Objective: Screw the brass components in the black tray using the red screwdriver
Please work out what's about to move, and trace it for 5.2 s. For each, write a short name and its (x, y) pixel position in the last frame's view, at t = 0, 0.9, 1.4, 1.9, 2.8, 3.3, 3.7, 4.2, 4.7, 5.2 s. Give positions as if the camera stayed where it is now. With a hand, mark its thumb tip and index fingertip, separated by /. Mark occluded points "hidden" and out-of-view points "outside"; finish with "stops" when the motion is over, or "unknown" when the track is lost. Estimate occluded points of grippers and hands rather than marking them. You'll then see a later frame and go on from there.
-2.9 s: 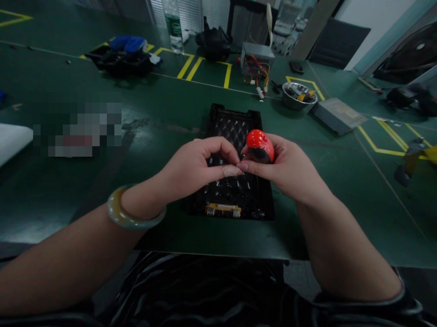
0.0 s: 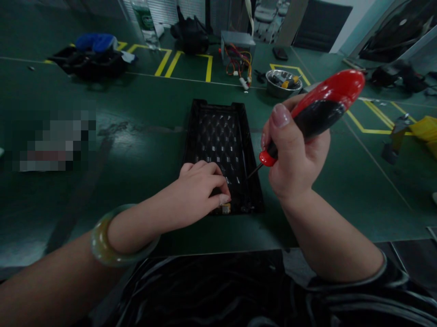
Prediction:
red and black screwdriver: (307, 118) (298, 146) (295, 142) (300, 147) (298, 146) (303, 158) (286, 177) (271, 135) (269, 133) (259, 132)
right hand: (270, 108)/(277, 123) (244, 150)/(253, 158) (251, 151)/(260, 152) (254, 164)/(257, 155) (247, 163)/(258, 160) (239, 194)/(251, 171) unknown

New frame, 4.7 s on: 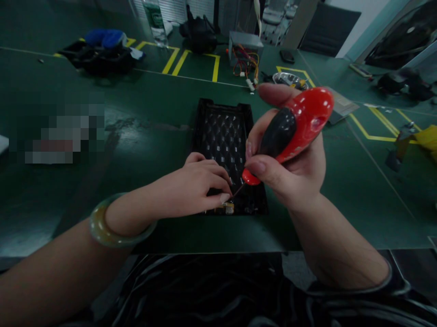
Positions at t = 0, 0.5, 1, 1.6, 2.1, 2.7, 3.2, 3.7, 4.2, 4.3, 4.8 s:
red and black screwdriver: (283, 136) (274, 135) (299, 113) (275, 126) (299, 108) (315, 104) (320, 105) (326, 105) (343, 99) (344, 99) (355, 98)
left hand: (230, 197)/(227, 202) (229, 198)/(226, 201) (229, 197)/(228, 200) (229, 192)/(229, 196) (225, 186)/(235, 178) (230, 192)/(232, 189) (233, 199)/(235, 196) (231, 196)/(233, 193) (231, 191)/(238, 182) stops
right hand: (252, 171)/(261, 98) (252, 179)/(248, 107) (265, 143)/(277, 107) (238, 165)/(251, 110) (275, 130)/(283, 94) (290, 114)/(295, 93) (301, 118)/(293, 98) (293, 132)/(299, 96) (299, 127)/(314, 88) (300, 126)/(311, 87) (308, 133)/(320, 85)

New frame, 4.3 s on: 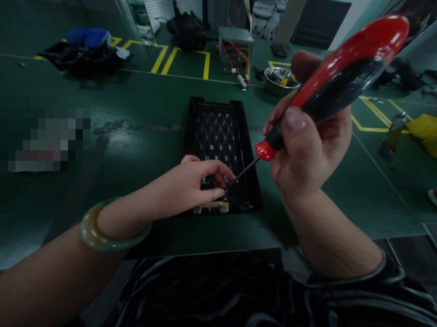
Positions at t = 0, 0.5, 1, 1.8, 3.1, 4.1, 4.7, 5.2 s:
red and black screwdriver: (326, 89) (337, 88) (337, 87) (333, 86) (352, 92) (350, 85) (294, 96) (272, 106)
small black screw: (227, 186) (227, 186) (227, 188) (228, 192) (226, 181) (226, 184) (234, 198) (232, 200)
left hand: (225, 190)/(231, 180) (225, 189)/(231, 179) (226, 189)/(231, 179) (224, 193)/(234, 188) (228, 185)/(231, 182) (227, 188)/(233, 183) (228, 197)/(239, 195) (228, 197)/(239, 198)
right hand: (283, 119)/(293, 79) (292, 126)/(303, 76) (291, 125)/(305, 75) (290, 128)/(295, 95) (327, 109)/(321, 83) (322, 107)/(322, 82) (265, 129)/(267, 101) (250, 132)/(251, 102)

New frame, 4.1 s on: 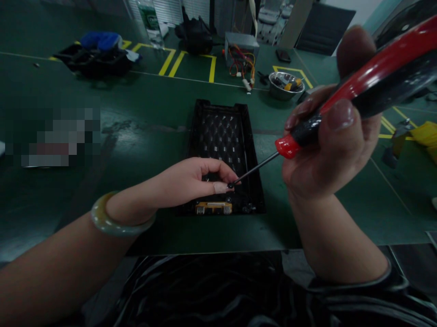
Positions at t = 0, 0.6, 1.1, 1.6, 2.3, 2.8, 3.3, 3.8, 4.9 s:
red and black screwdriver: (355, 95) (303, 104) (281, 112) (283, 119) (287, 121) (283, 123) (283, 122) (302, 126) (234, 150)
small black screw: (231, 185) (237, 199) (236, 201) hidden hidden hidden hidden hidden hidden
left hand: (231, 188)/(237, 184) (232, 198)/(243, 196) (232, 198)/(243, 200) (234, 203)/(245, 191) (235, 202)/(249, 184) (235, 202)/(248, 185) (237, 204)/(240, 196) (238, 206)/(235, 202) (196, 137)/(194, 118)
right hand: (329, 115)/(329, 92) (273, 133)/(276, 107) (259, 135)/(259, 107) (253, 151)/(253, 117) (268, 144)/(264, 106) (281, 144)/(250, 90) (255, 172)/(251, 123) (267, 152)/(270, 124) (240, 148)/(222, 139)

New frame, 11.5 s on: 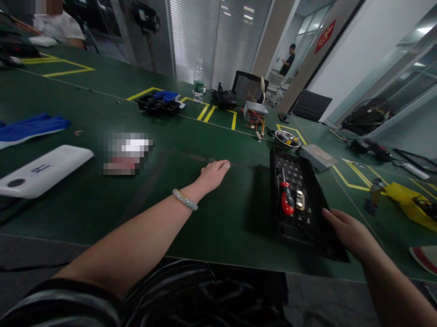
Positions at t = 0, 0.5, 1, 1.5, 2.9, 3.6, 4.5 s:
red and black screwdriver: (286, 195) (231, 191) stops
black plastic tray: (301, 202) (241, 189) stops
brass connector board: (300, 201) (244, 190) (242, 192) (244, 194) (246, 181) (232, 227) (231, 228)
left hand: (229, 162)/(228, 161) (226, 161)/(225, 160) (227, 163)/(226, 160) (227, 163)/(227, 161) (248, 187)/(250, 178) (237, 171)/(239, 164) (237, 172)/(239, 165)
right hand: (322, 210)/(322, 222) (264, 194)/(268, 202) (246, 192)/(240, 187) (248, 200)/(243, 188) (257, 182)/(254, 181) (243, 222)/(240, 226) (241, 223)/(241, 227)

